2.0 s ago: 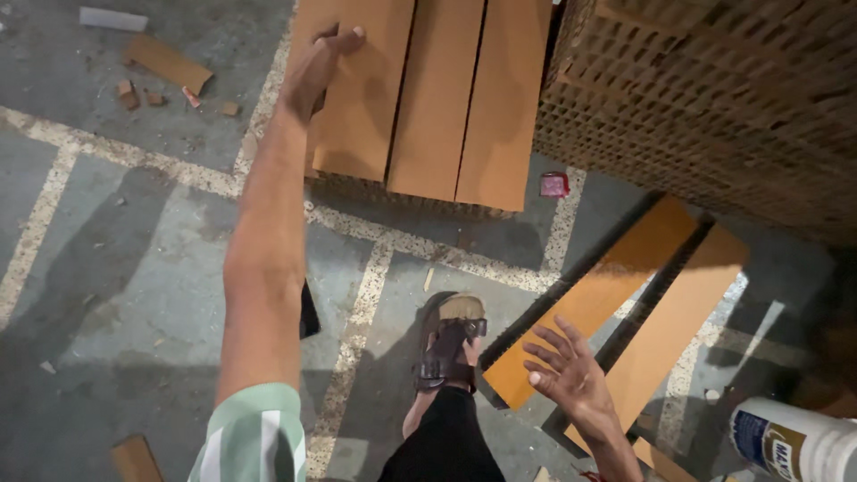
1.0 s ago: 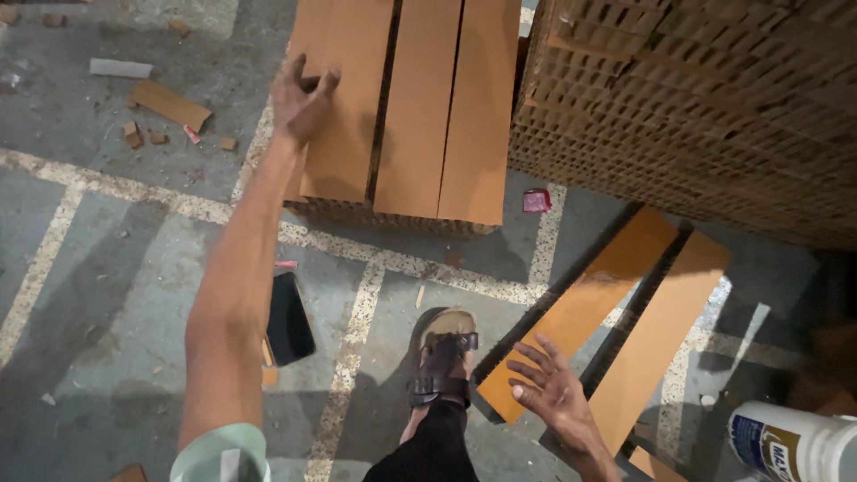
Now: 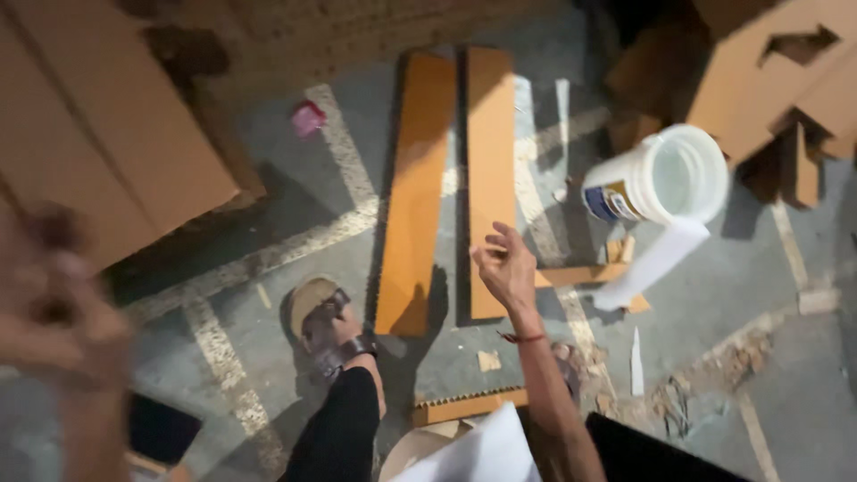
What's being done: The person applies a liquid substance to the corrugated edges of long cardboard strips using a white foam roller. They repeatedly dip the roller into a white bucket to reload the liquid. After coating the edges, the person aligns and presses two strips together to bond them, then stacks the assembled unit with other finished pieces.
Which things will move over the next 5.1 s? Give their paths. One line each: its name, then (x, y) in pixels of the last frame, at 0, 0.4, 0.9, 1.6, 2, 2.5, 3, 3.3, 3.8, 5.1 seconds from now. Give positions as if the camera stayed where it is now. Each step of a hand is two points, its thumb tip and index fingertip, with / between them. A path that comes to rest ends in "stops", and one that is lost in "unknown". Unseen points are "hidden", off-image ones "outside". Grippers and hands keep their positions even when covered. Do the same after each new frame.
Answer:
tan honeycomb cardboard strip: (491, 181) (483, 171) (443, 166) (455, 179) (520, 207) (603, 241) (613, 231) (625, 200) (637, 164) (563, 176)
orange honeycomb cardboard strip: (416, 191) (416, 191) (416, 191) (440, 178) (493, 202) (573, 233) (583, 221) (595, 189) (609, 152) (526, 166)
right hand: (475, 249)/(500, 223) (469, 260)/(512, 225) (403, 270)/(445, 230) (453, 279)/(460, 244) (533, 342)/(543, 268) (638, 421)/(641, 320) (644, 423)/(651, 322) (634, 426)/(646, 323) (595, 412)/(627, 314) (497, 356)/(563, 284)

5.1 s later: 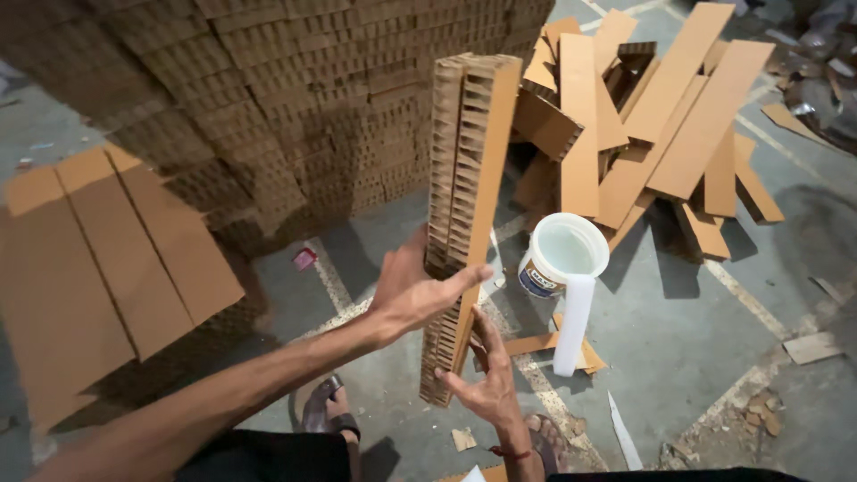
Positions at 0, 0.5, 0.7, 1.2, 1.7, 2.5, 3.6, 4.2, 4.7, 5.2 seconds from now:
tan honeycomb cardboard strip: (471, 241) (471, 250) (470, 251) (477, 269) (569, 388) (570, 393) (567, 374) (571, 372) (514, 307) (525, 309)
orange honeycomb cardboard strip: (442, 238) (445, 244) (443, 245) (448, 264) (561, 363) (562, 369) (561, 351) (563, 346) (489, 314) (492, 317)
left hand: (476, 278)/(453, 244) (469, 277)/(477, 258) (472, 274)/(472, 249) (474, 290)/(460, 255) (486, 411)/(510, 352) (483, 416)/(508, 366) (483, 412)/(504, 360) (486, 407)/(500, 359) (520, 301)/(482, 301) (508, 246)/(505, 250)
right hand: (440, 374)/(477, 308) (433, 371)/(473, 308) (433, 372)/(471, 309) (474, 366)/(519, 294) (621, 364)/(608, 312) (611, 378)/(607, 336) (624, 369)/(595, 327) (636, 384)/(615, 319) (598, 347)/(552, 304) (547, 359)/(528, 348)

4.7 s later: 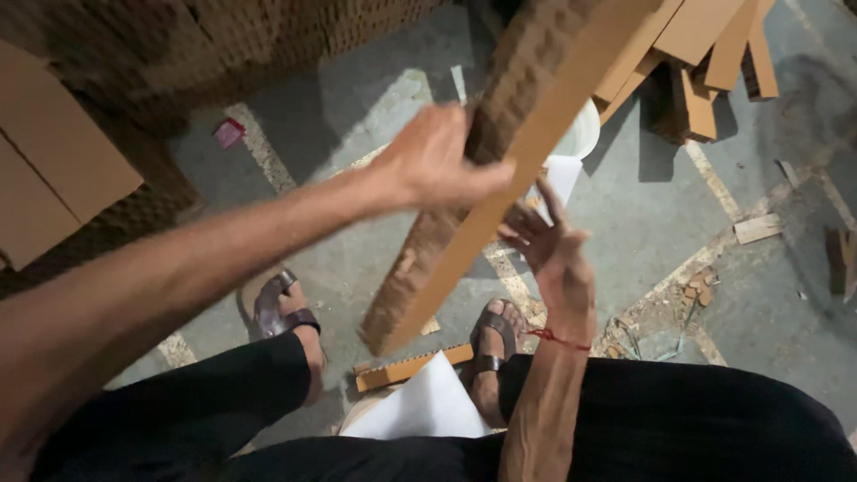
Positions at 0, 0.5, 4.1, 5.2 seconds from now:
tan honeycomb cardboard strip: (493, 181) (504, 184) (494, 189) (500, 162)
orange honeycomb cardboard strip: (462, 187) (464, 191) (454, 194) (459, 170)
left hand: (504, 174)/(454, 172) (498, 99)/(490, 106) (465, 106)/(460, 121) outside
right hand: (587, 233)/(535, 179) (519, 240)/(498, 226) (535, 331)/(503, 317) (531, 316)/(506, 291)

